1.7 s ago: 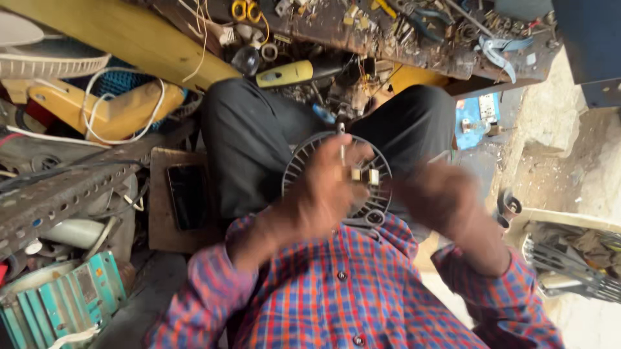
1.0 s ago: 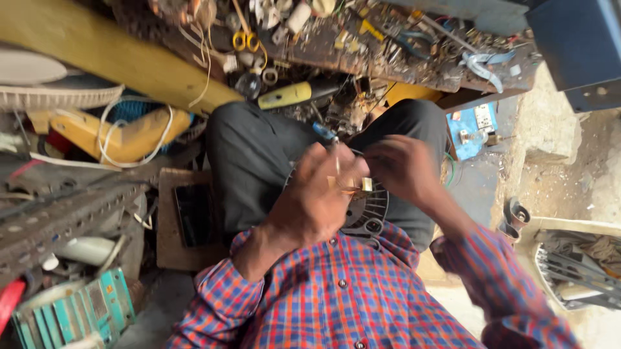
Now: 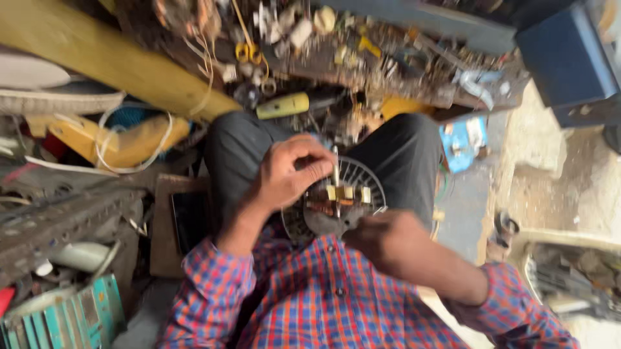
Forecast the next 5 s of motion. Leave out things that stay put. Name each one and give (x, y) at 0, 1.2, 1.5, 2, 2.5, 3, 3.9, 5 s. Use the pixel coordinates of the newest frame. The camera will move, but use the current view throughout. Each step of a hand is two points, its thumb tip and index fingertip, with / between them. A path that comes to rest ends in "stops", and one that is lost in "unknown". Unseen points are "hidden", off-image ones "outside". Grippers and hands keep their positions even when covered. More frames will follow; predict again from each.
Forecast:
left hand: (341, 180)/(340, 171) (343, 182)/(343, 177) (354, 186)/(349, 183) (349, 205)/(353, 195) (346, 204)/(346, 193) (342, 181)/(339, 169) (351, 180)/(347, 180) (342, 208)/(341, 207)
right hand: (366, 233)/(357, 227) (371, 239)/(363, 229) (362, 155)/(365, 152) (369, 177)/(366, 171) (376, 205)/(374, 197) (366, 225)/(365, 220) (362, 157)/(366, 152) (369, 176)/(368, 170)

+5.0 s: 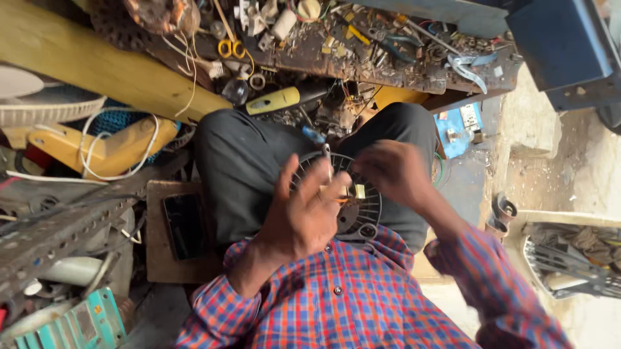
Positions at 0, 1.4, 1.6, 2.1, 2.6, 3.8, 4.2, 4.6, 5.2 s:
thin copper wire: hidden (349, 139) (349, 143) (350, 151) hidden hidden (351, 145) hidden hidden
left hand: (338, 206)/(337, 205) (343, 166)/(341, 158) (352, 191)/(357, 178) (340, 188)/(338, 184) (331, 184)/(334, 178) (337, 174)/(338, 168) (346, 162)/(337, 151) (343, 205)/(343, 198) (339, 206)/(342, 201)
right hand: (364, 170)/(364, 164) (358, 132)/(362, 125) (425, 185)/(425, 181) (358, 130)/(364, 126) (370, 249)/(357, 236) (362, 228)/(359, 217) (355, 154)/(357, 148) (369, 182)/(364, 173) (360, 173)/(362, 169)

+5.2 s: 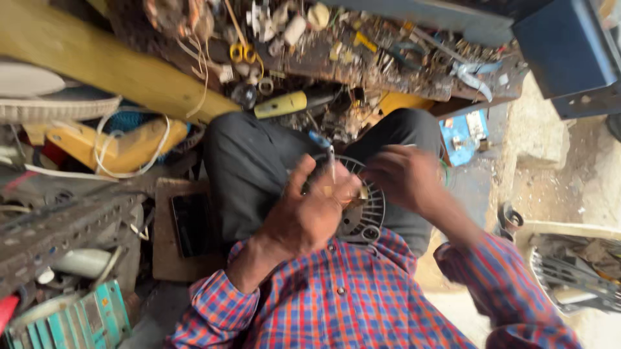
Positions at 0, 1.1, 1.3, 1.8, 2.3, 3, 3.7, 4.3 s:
motor stator with copper coils and shaft: (339, 193) (328, 190) (317, 189) (323, 189) (321, 190) (340, 194) (337, 194) (344, 195)
left hand: (343, 207)/(346, 202) (323, 198)/(322, 174) (324, 160)/(315, 153) (305, 192)/(319, 184) (311, 193)/(315, 186) (334, 199)/(339, 192) (342, 201)/(337, 200) (340, 196)/(340, 191)
right hand: (365, 177)/(366, 172) (331, 162)/(331, 157) (325, 152)/(325, 145) (347, 233)/(342, 217) (349, 197)/(347, 191) (382, 219)/(379, 207) (377, 194)/(372, 189) (379, 199)/(376, 192)

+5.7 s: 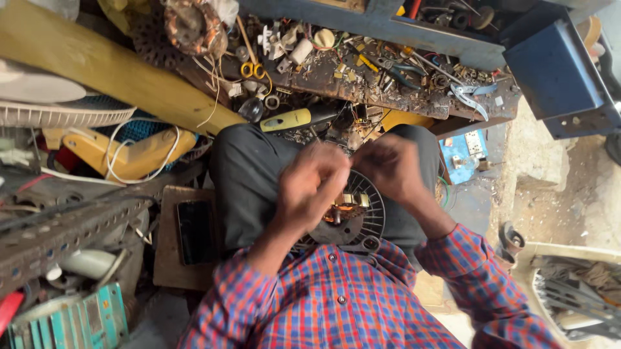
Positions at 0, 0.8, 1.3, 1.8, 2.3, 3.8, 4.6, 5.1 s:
thin copper wire: (350, 158) hidden hidden (358, 156) hidden hidden (409, 194) hidden
left hand: (355, 186)/(348, 180) (347, 188)/(346, 183) (349, 185)/(343, 178) (351, 172)/(342, 165) (347, 202)/(344, 196) (347, 186)/(346, 181) (337, 218)/(334, 184) (332, 213)/(332, 189)
right hand: (361, 166)/(361, 162) (360, 223)/(361, 219) (352, 194)/(352, 187) (361, 157)/(365, 155) (363, 164)/(365, 160) (359, 229)/(364, 224) (349, 219)/(363, 208) (346, 219)/(354, 208)

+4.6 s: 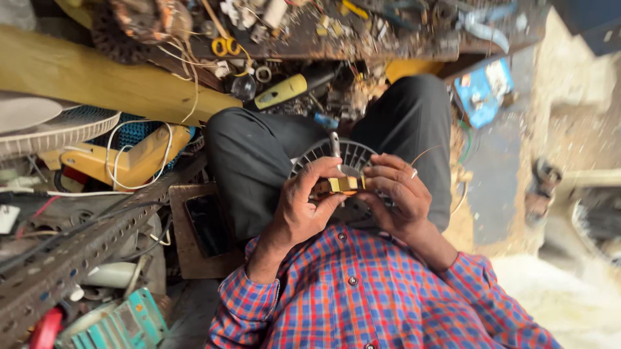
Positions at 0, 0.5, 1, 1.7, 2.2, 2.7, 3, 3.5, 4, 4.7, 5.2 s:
left hand: (344, 194)/(334, 159) (336, 190)/(332, 167) (328, 181)/(327, 174) (337, 194)/(344, 182) (347, 167)/(344, 158) (349, 156)/(341, 143) (345, 192)/(351, 184) (342, 173)/(345, 164) (346, 163)/(346, 154) (350, 179)/(350, 174) (334, 161)/(332, 157)
right hand: (357, 193)/(370, 179) (353, 194)/(360, 181) (349, 175)/(352, 166) (367, 178)/(362, 170) (369, 196)/(363, 192) (365, 162)/(370, 152) (369, 174)/(369, 166) (378, 201)/(371, 198) (371, 203)/(362, 194) (370, 197)/(377, 194) (375, 206)/(370, 200)

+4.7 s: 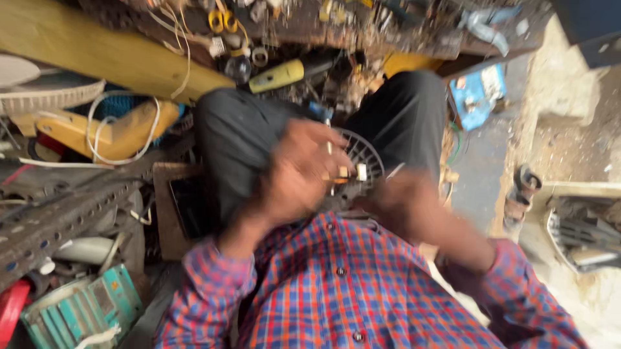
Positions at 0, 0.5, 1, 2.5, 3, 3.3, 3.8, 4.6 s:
left hand: (341, 170)/(342, 164) (327, 150)/(325, 146) (342, 146)/(338, 139) (345, 179)/(345, 173) (334, 184)/(335, 179) (345, 142)/(340, 138) (347, 167)/(346, 163) (338, 143)/(335, 137)
right hand: (359, 189)/(366, 187) (363, 199)/(359, 193) (356, 170)/(361, 164) (353, 143)/(353, 133) (379, 180)/(376, 173) (354, 123)/(354, 118) (355, 135)/(357, 128) (348, 168)/(353, 164)

